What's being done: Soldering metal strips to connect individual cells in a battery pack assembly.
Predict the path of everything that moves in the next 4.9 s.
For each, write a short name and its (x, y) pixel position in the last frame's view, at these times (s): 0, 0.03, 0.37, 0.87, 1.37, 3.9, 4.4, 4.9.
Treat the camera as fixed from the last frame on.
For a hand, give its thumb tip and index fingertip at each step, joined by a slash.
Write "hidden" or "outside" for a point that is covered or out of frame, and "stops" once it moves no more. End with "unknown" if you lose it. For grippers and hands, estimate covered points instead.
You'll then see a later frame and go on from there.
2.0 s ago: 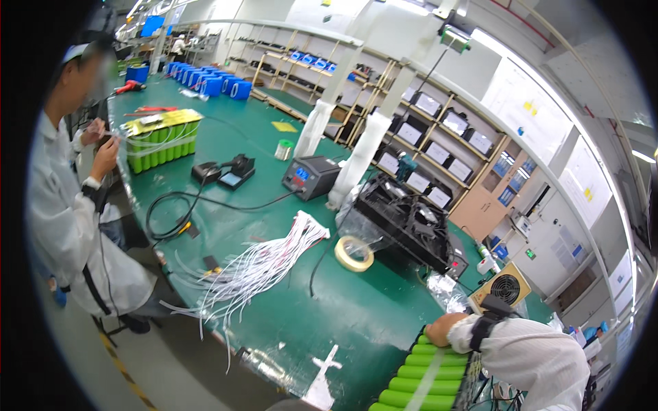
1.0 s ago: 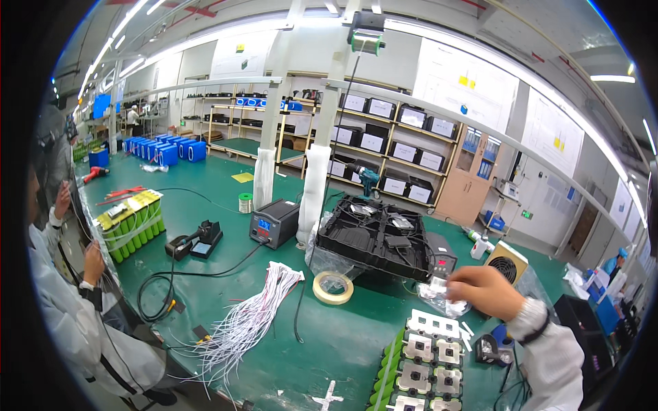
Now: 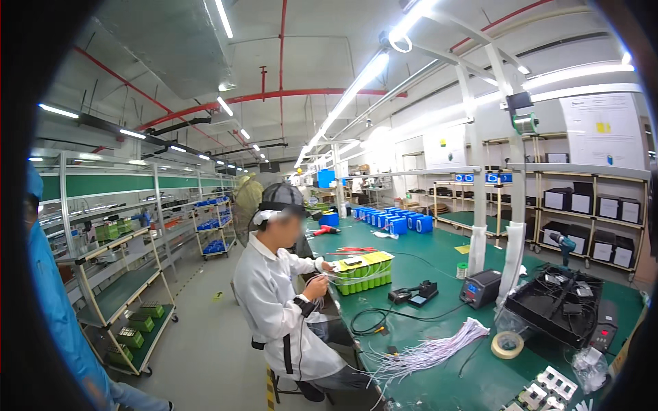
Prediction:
green cell battery pack with metal strips: (543, 395) (543, 395) (543, 395) (539, 410) outside (534, 410) stops

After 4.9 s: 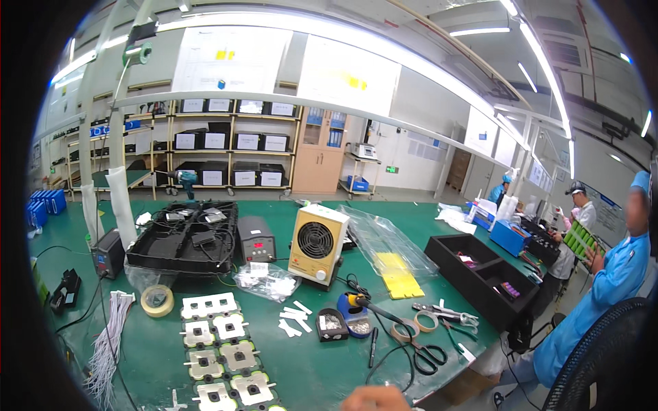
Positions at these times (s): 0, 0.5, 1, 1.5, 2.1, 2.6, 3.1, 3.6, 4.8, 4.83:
soldering iron: (378, 311) (381, 297) (365, 361) (352, 383) (348, 392) (344, 393) (342, 396) (339, 395) (328, 373) (327, 373)
solder wire in black sleeve: (115, 365) (115, 365) (142, 345) (168, 326) (173, 321) (174, 323) (178, 325) hidden (156, 304) (155, 304)
left hand: outside outside (217, 407)/(218, 403) (235, 383)/(235, 379) (241, 378)/(241, 377) (245, 379)/(245, 378) (249, 381)/(249, 380) unknown
right hand: (349, 399)/(343, 404) (366, 300)/(366, 298) (346, 351)/(349, 342) (354, 379)/(352, 383) (342, 388)/(345, 394) (340, 389)/(345, 394) (337, 392)/(344, 397) (337, 394)/(343, 398) (322, 367)/(312, 364) (322, 368)/(312, 364)

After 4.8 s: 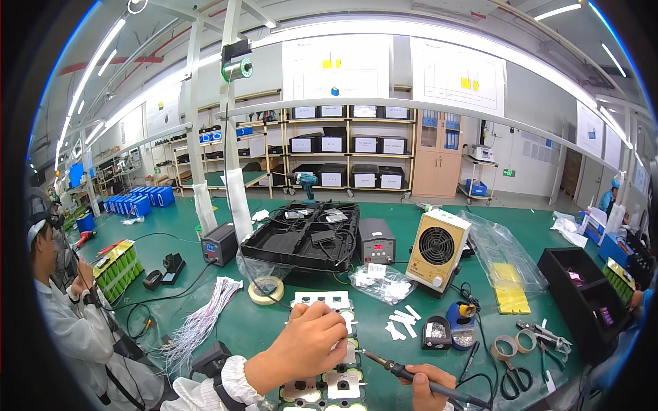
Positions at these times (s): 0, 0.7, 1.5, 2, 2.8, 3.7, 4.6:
soldering iron: (419, 380) (421, 380) (420, 378) (445, 366) (422, 380) stops
solder wire in black sleeve: (269, 296) (271, 293) (276, 290) (257, 294) (277, 290) (273, 288) (281, 287)
left hand: (341, 342)/(340, 339) (346, 342)/(344, 340) (344, 337)/(343, 335) (324, 324)/(328, 319) (341, 342)/(337, 339) (336, 338)/(335, 334) (343, 344)/(341, 342)
right hand: (416, 374)/(407, 369) (417, 371)/(409, 371) (417, 372)/(410, 370) (440, 355)/(447, 344) (422, 372)/(412, 368) stops

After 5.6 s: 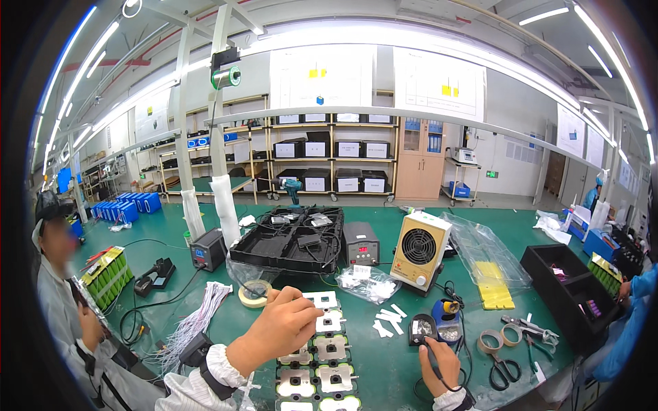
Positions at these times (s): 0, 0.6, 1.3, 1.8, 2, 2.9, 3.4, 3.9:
soldering iron: (432, 360) (404, 335) (401, 334) (400, 334) (400, 334) (398, 335) (399, 336) (428, 339)
solder wire in black sleeve: (252, 292) (256, 282) (263, 275) (265, 277) (266, 277) (271, 280) (272, 279) (235, 273)
left hand: (314, 323)/(318, 318) (318, 311)/(317, 310) (323, 311)/(322, 310) (327, 313)/(326, 311) (328, 312)/(327, 311) (333, 315)/(333, 313) (333, 315)/(334, 312) (302, 295)/(304, 292)
right hand: (425, 347)/(429, 339) (393, 318)/(385, 322) (387, 320)/(381, 325) (386, 321)/(381, 326) (386, 320)/(381, 326) (387, 322)/(379, 326) (387, 323)/(379, 326) (419, 325)/(414, 325)

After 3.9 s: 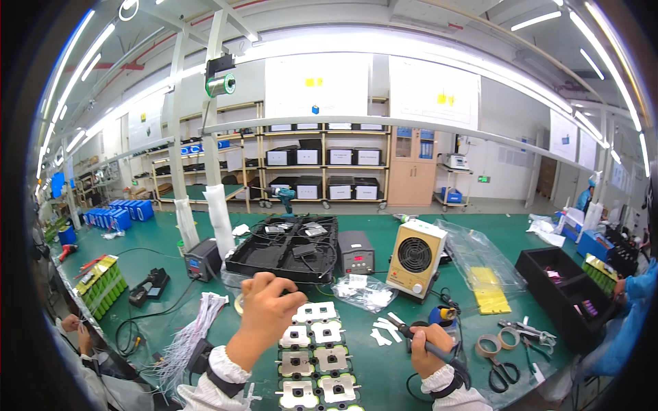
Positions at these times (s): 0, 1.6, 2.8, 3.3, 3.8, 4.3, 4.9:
soldering iron: (428, 346) (364, 321) (359, 322) stops
left hand: (300, 306)/(303, 304) (288, 306)/(286, 306) (294, 308)/(293, 306) (288, 304)/(285, 302) (291, 307)/(287, 308) (296, 309)/(294, 309) (281, 295)/(279, 295)
right hand: (418, 333)/(413, 333) (348, 312)/(345, 313) (345, 312)/(343, 313) stops

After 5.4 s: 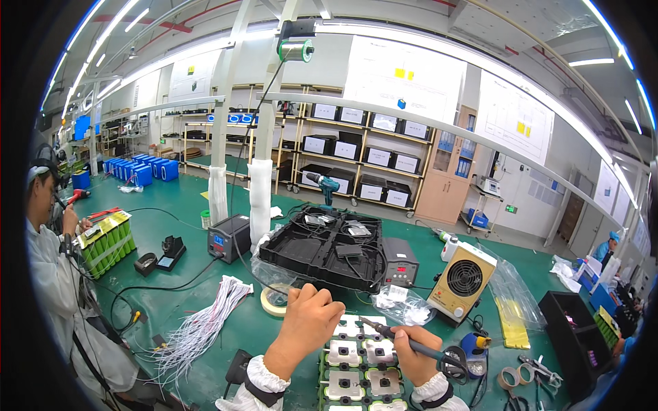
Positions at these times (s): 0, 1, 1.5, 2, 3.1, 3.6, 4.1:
soldering iron: (411, 344) (416, 343) (410, 351) (393, 369) hidden hidden (391, 367)
solder wire in black sleeve: (272, 289) (263, 286) (237, 324) (234, 327) (249, 323) (244, 324) (240, 325)
left hand: (340, 313)/(339, 312) (334, 309)/(335, 307) (291, 342)/(292, 341) (294, 353)/(294, 352) (314, 347)/(308, 347) (303, 346)/(300, 342) (294, 354)/(293, 353)
right hand: (399, 333)/(394, 331) (403, 332)/(399, 329) (409, 346)/(398, 340) (385, 363)/(375, 358) unknown

